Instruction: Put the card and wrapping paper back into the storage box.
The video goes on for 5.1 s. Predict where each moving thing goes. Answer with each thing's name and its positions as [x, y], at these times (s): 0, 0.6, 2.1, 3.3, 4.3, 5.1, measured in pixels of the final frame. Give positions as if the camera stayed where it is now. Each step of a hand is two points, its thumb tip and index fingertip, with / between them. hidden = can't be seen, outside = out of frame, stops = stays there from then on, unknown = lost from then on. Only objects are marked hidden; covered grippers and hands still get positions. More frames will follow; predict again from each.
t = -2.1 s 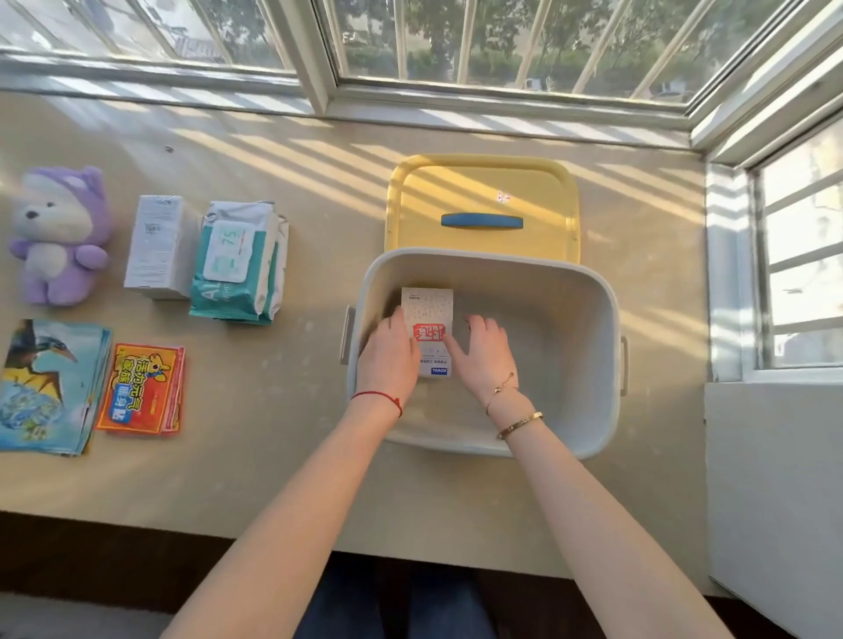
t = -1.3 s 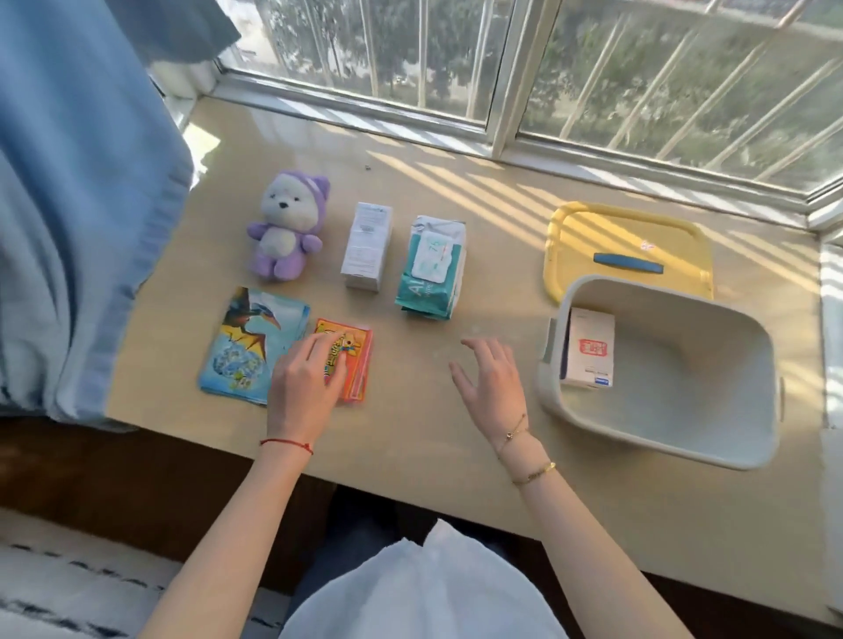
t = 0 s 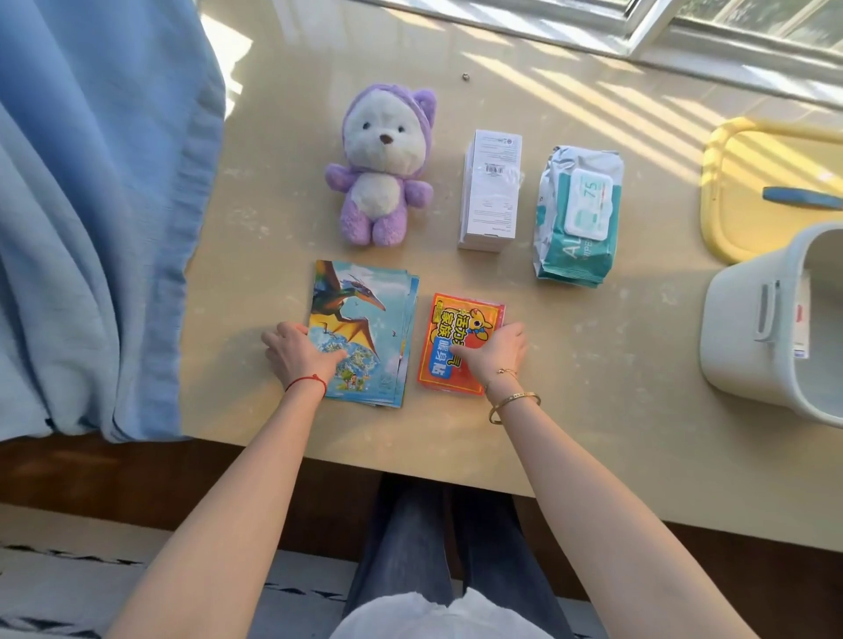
blue dinosaur picture cards: [362, 332] [372, 335] [396, 330] outside [833, 389] [833, 389]
orange printed packets: [461, 344] [461, 342] [505, 342] outside outside [802, 330]
left hand: [343, 351]/[299, 333] [353, 356]/[323, 338] [370, 337]/[360, 306] outside [820, 346]/[805, 342] [788, 350]/[789, 307]
right hand: [452, 344]/[500, 329] [450, 346]/[484, 330] [495, 342]/[528, 318] outside outside [819, 328]/[835, 318]

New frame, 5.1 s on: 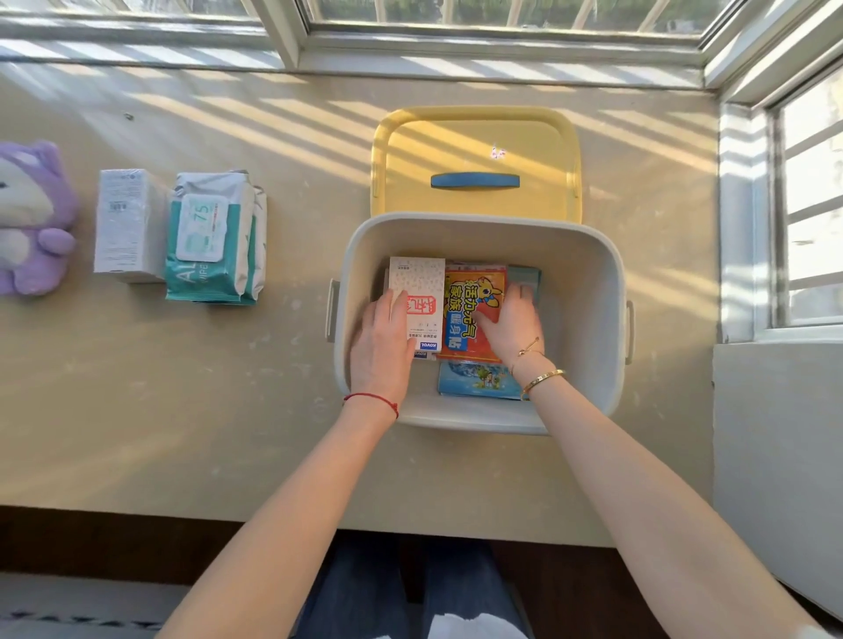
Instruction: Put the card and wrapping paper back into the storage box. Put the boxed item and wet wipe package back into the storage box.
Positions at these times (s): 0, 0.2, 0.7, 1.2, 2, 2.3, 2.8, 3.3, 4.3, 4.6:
tall white box with barcode: [128, 223] [128, 223] [128, 223] [128, 223] [128, 223] [122, 217] [125, 219] [442, 279] [470, 305] [467, 300]
left hand: [410, 340]/[402, 296] [406, 335]/[404, 298] [344, 347]/[343, 320] [30, 381]/[19, 353] [83, 243]/[77, 228] [93, 249]/[111, 245] [80, 269]/[101, 250] [407, 331]/[420, 314] [456, 341]/[452, 342] [427, 334]/[420, 309]
right hand: [475, 309]/[501, 295] [477, 310]/[506, 291] [467, 322]/[477, 292] [250, 336]/[261, 305] [106, 238]/[145, 233] [106, 242]/[144, 238] [91, 263]/[125, 242] [424, 326]/[462, 299] [463, 336]/[489, 317] [483, 334]/[504, 303]

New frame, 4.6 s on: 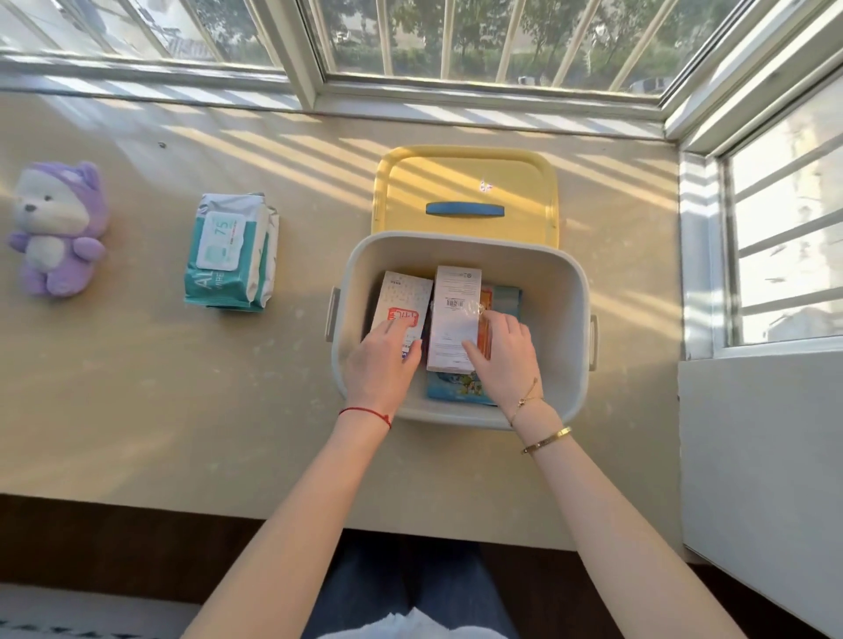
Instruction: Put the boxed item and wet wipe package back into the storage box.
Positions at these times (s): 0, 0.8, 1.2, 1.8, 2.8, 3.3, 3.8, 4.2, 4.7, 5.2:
teal wet wipe package: [230, 252] [230, 252] [230, 252] [230, 252] [196, 244] [280, 294] [511, 344] [525, 336] [514, 342] [510, 338]
left hand: [415, 335]/[410, 315] [123, 362]/[119, 335] [13, 308]/[16, 281] [162, 254]/[164, 244] [157, 260]/[172, 248] [229, 315]/[245, 284] [491, 363]/[482, 338] [515, 352]/[503, 338] [502, 362]/[498, 338] [449, 353]/[450, 327]
right hand: [465, 339]/[485, 313] [330, 341]/[334, 309] [189, 311]/[201, 281] [222, 256]/[265, 248] [195, 262]/[219, 260] [275, 324]/[309, 300] [523, 364]/[533, 354] [543, 352]/[567, 322] [532, 364]/[551, 324] [543, 368]/[552, 338]

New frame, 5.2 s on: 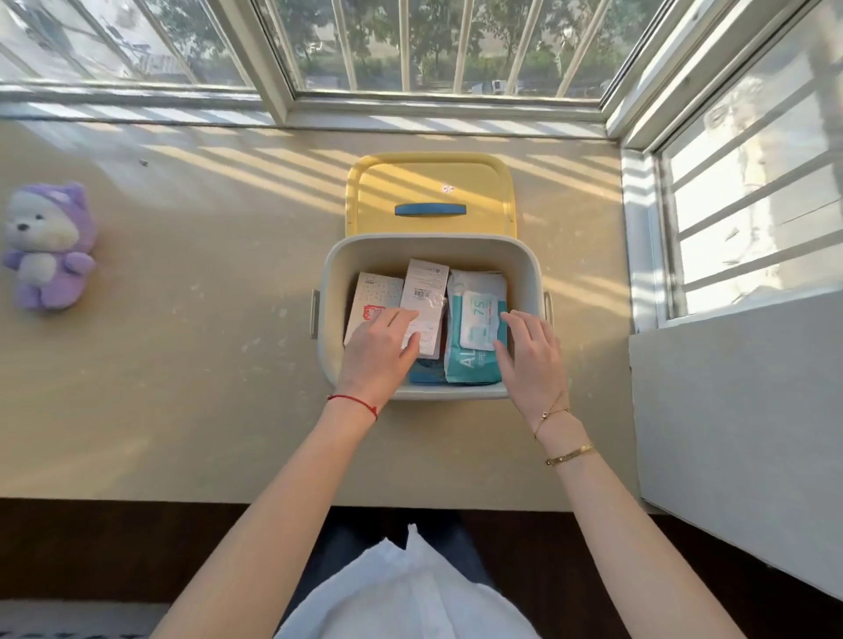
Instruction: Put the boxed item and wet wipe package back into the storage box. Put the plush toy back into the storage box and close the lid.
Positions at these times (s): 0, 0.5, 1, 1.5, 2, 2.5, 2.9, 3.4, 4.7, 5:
purple plush bear: [47, 246] [47, 246] [47, 246] [47, 246] [58, 244] [36, 239] [69, 243] [311, 295] [381, 316] [381, 316]
left hand: [413, 333]/[414, 311] [206, 380]/[202, 352] outside outside [6, 256]/outside outside [16, 281]/outside [270, 333]/[257, 307] [331, 268]/[324, 255] [333, 188]/[327, 178]
right hand: [498, 342]/[504, 316] [408, 359]/[410, 326] [160, 328]/[164, 296] [14, 277]/[38, 256] [56, 257]/[74, 239] [40, 258]/[45, 228] [84, 274]/[91, 238] [334, 334]/[345, 294] [461, 265]/[471, 249] [501, 197]/[513, 189]

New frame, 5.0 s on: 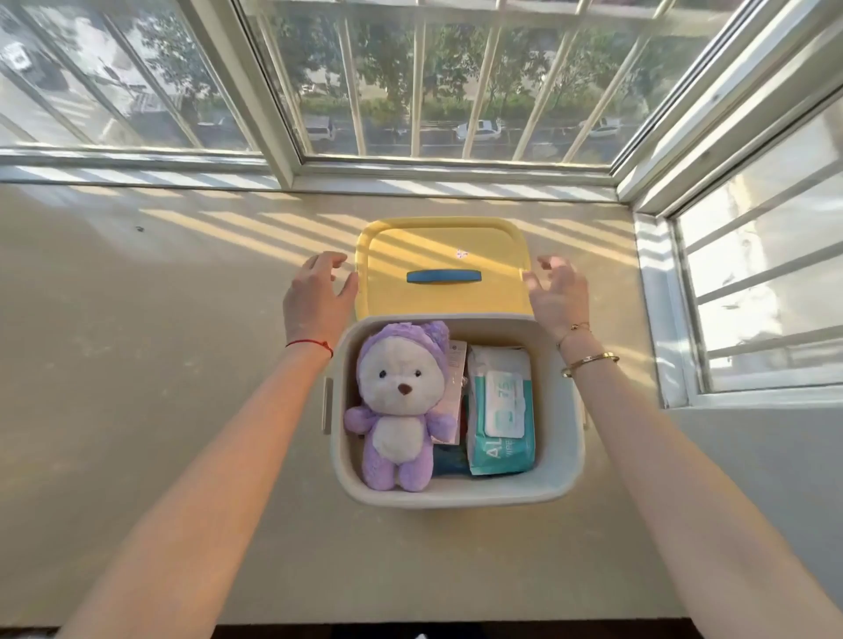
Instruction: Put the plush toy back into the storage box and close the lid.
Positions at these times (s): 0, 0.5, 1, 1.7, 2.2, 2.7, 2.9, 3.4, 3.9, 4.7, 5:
yellow lid with blue handle: [444, 275] [444, 276] [444, 241] [472, 224] [457, 393] [458, 399] [457, 398] [458, 402] [456, 399] [459, 403] [464, 401]
left hand: [351, 272]/[343, 260] [360, 297]/[343, 285] [356, 262]/[342, 244] [339, 265]/[329, 231] [335, 445]/[323, 410] [344, 444]/[327, 417] [343, 435]/[327, 417] [344, 422]/[309, 393] [349, 425]/[325, 395] [347, 425]/[335, 400] [371, 424]/[342, 403]
right hand: [527, 275]/[537, 265] [508, 280]/[532, 276] [519, 255]/[540, 241] [596, 267]/[622, 226] [574, 420]/[591, 385] [568, 426]/[580, 394] [569, 421]/[580, 395] [492, 400]/[520, 355] [442, 414]/[456, 356] [520, 396]/[564, 350] [551, 399]/[592, 381]

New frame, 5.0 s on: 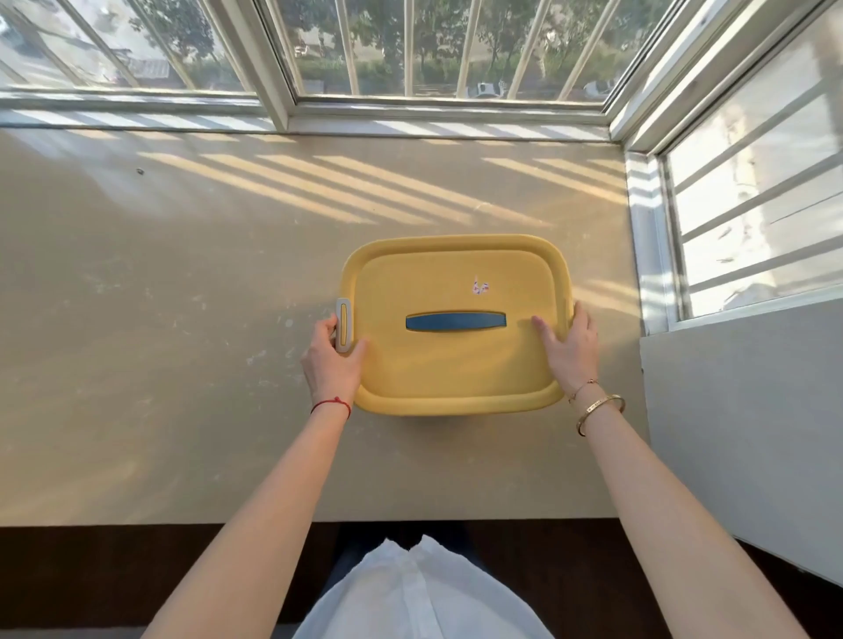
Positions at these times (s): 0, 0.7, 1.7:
left hand: [368, 338]/[341, 321] [388, 338]/[340, 321] [347, 323]/[336, 312]
right hand: [535, 316]/[576, 302] [549, 323]/[568, 316] [562, 314]/[562, 312]

